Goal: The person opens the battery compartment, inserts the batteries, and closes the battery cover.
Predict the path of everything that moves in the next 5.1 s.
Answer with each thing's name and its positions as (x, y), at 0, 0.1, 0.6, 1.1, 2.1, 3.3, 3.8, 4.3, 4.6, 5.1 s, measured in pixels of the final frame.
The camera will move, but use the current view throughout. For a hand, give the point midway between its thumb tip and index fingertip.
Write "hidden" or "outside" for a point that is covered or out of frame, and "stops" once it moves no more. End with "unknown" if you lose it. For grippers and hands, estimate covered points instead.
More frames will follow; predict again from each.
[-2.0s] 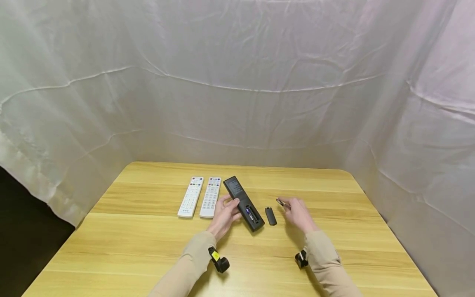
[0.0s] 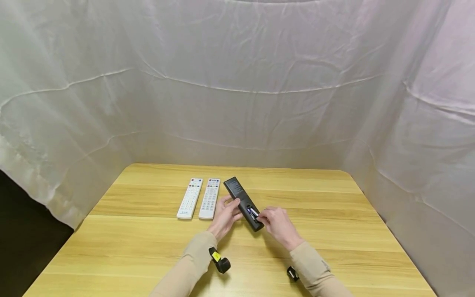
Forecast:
right hand: (260, 219) (260, 219) (259, 220) (262, 221) (262, 223) (270, 212) (268, 211) (268, 214) (269, 215) (267, 211)

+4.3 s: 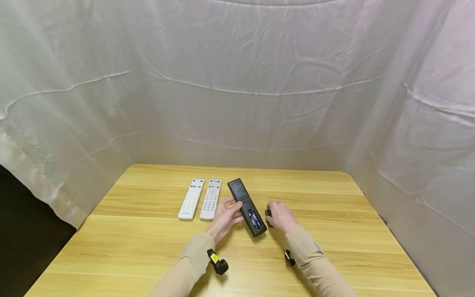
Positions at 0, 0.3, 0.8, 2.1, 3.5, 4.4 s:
black battery cover: (269, 217) (269, 217) (269, 212) (259, 208) (253, 215) (253, 215)
right hand: (269, 215) (270, 216) (268, 212) (258, 206) (252, 214) (253, 214)

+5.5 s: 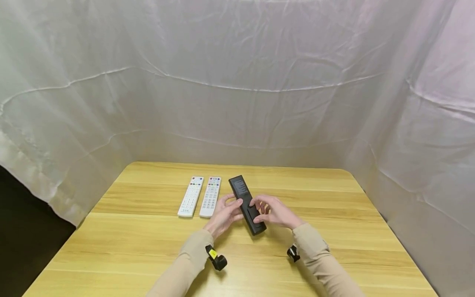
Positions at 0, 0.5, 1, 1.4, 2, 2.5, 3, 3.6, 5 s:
black remote control: (247, 205) (248, 205) (247, 205) (246, 205) (248, 204) (245, 200) (243, 199) (237, 199) (235, 202)

